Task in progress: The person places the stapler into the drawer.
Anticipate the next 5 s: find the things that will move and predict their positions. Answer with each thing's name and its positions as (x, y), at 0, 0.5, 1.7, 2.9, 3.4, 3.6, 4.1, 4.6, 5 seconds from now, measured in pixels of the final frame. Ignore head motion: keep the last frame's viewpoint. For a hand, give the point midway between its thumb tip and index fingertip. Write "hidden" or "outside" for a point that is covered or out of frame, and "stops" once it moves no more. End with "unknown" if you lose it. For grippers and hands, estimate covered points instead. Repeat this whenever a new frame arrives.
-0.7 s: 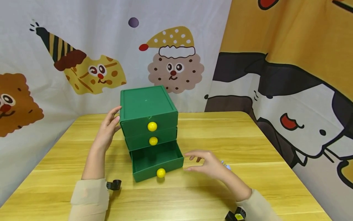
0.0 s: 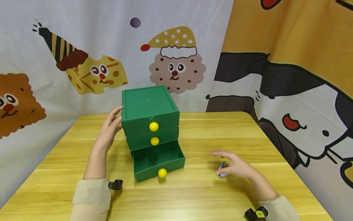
small light blue stapler: (223, 170) (223, 170) (214, 164) (173, 151) (168, 152) (169, 154) (173, 156) stops
right hand: (214, 164) (222, 168) (212, 165) (171, 151) (166, 153) (166, 154) (167, 155) (166, 166) (164, 174)

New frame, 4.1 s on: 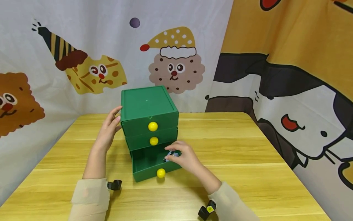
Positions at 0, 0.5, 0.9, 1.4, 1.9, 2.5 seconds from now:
green drawer with yellow knob: (157, 163) (157, 163) (157, 163) (157, 163) (155, 155) hidden
right hand: (166, 155) (165, 166) (163, 174) (161, 175) (158, 166) unknown

